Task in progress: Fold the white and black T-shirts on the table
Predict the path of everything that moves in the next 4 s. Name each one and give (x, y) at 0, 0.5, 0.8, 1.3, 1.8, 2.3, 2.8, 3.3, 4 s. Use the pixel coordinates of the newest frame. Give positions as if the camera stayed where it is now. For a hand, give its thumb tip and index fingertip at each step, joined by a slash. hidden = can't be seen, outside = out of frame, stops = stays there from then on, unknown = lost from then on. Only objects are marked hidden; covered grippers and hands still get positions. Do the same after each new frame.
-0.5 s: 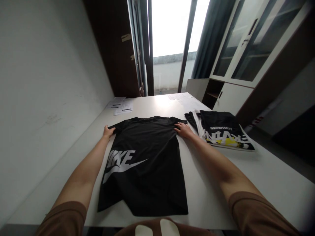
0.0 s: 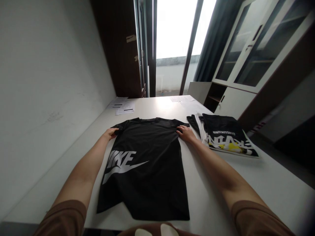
black Nike T-shirt: (147, 162) (147, 161) (150, 159) (150, 159) (151, 155) (151, 154) (150, 153) (152, 154) (154, 156)
right hand: (177, 131)/(177, 127) (168, 133)/(166, 132) (162, 141)/(160, 136) (162, 137)/(161, 131) (164, 133)/(162, 128) (166, 131)/(165, 129) (173, 132)/(172, 129) stops

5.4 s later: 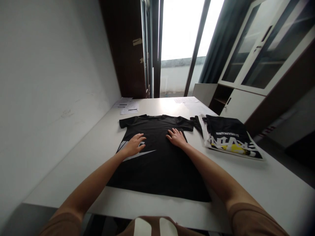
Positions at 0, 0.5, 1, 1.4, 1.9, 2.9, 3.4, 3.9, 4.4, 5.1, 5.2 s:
black Nike T-shirt: (156, 151) (156, 151) (156, 151) (156, 151) (156, 151) (147, 156) stops
left hand: (144, 145)/(146, 139) (140, 131)/(136, 127) (132, 130)/(127, 127) (130, 130)/(126, 128) (168, 153)/(170, 145) (195, 206)/(203, 197) (199, 208)/(204, 192) (193, 198)/(204, 194) (195, 199)/(190, 187) (192, 192)/(192, 186) (190, 189)/(191, 186)
right hand: (167, 135)/(168, 130) (166, 138)/(168, 132) (169, 135)/(170, 130) (175, 131)/(176, 127) (178, 132)/(178, 130) (180, 131)/(182, 128) (180, 131)/(181, 129) (182, 127)/(180, 126) (184, 128)/(183, 127) (184, 133)/(182, 129) (184, 132)/(182, 129)

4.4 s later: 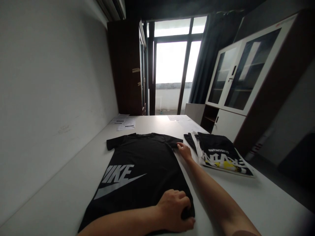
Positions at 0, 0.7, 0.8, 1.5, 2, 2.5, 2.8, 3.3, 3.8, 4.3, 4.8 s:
black Nike T-shirt: (145, 173) (146, 174) (146, 174) (149, 175) (153, 171) stops
left hand: (194, 225)/(188, 210) (190, 217)/(190, 209) (188, 213)/(189, 208) (164, 180)/(164, 170) (153, 175)/(154, 167) (163, 186)/(166, 172) (165, 184)/(167, 174) (130, 173)/(131, 165) (106, 186)/(106, 179) (105, 187)/(105, 181) (97, 202)/(101, 191)
right hand: (179, 145)/(177, 144) (178, 150)/(177, 146) (178, 149)/(177, 147) (172, 146)/(170, 144) (161, 155)/(160, 150) (164, 154)/(164, 148) stops

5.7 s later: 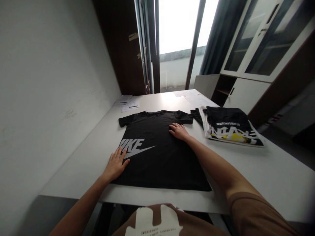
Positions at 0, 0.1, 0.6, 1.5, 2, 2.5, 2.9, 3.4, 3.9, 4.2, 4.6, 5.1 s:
left hand: (128, 160)/(126, 150) (129, 157)/(127, 148) (144, 136)/(140, 131) (137, 136)/(134, 131) (154, 130)/(151, 125) (144, 130)/(142, 126) (135, 130)/(133, 126) (139, 133)/(138, 130) (146, 137)/(145, 131) (146, 137)/(145, 131) (148, 135)/(146, 129) (150, 124)/(148, 121)

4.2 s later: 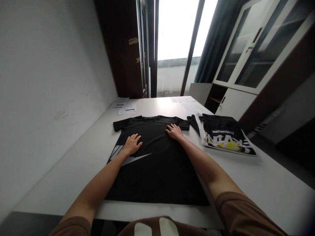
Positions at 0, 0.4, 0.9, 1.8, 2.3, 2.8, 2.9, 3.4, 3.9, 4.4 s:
left hand: (142, 142)/(141, 136) (144, 140)/(143, 134) (147, 129)/(145, 125) (121, 131)/(118, 128) (127, 130)/(127, 125) (128, 131)/(125, 127) (126, 131)/(124, 128) (127, 132)/(126, 128) (137, 135)/(133, 130) (133, 136)/(129, 131)
right hand: (165, 130)/(167, 126) (168, 130)/(169, 126) (168, 131)/(170, 127) (168, 130)/(170, 126) (169, 130)/(170, 126) (169, 130)/(170, 126) (169, 130)/(170, 126) (170, 129)/(172, 126) (172, 130)/(177, 127) (164, 128)/(165, 123)

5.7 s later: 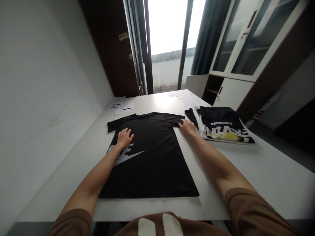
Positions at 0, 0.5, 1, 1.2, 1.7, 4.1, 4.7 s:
black Nike T-shirt: (147, 150) (148, 150) (155, 151) (158, 151) (160, 153) (128, 152) (129, 154)
left hand: (134, 134)/(131, 130) (187, 188)/(192, 179) (201, 204)/(199, 190) (205, 211)/(200, 195) (197, 199)/(198, 196) (139, 179)/(144, 182) (139, 178)/(141, 181)

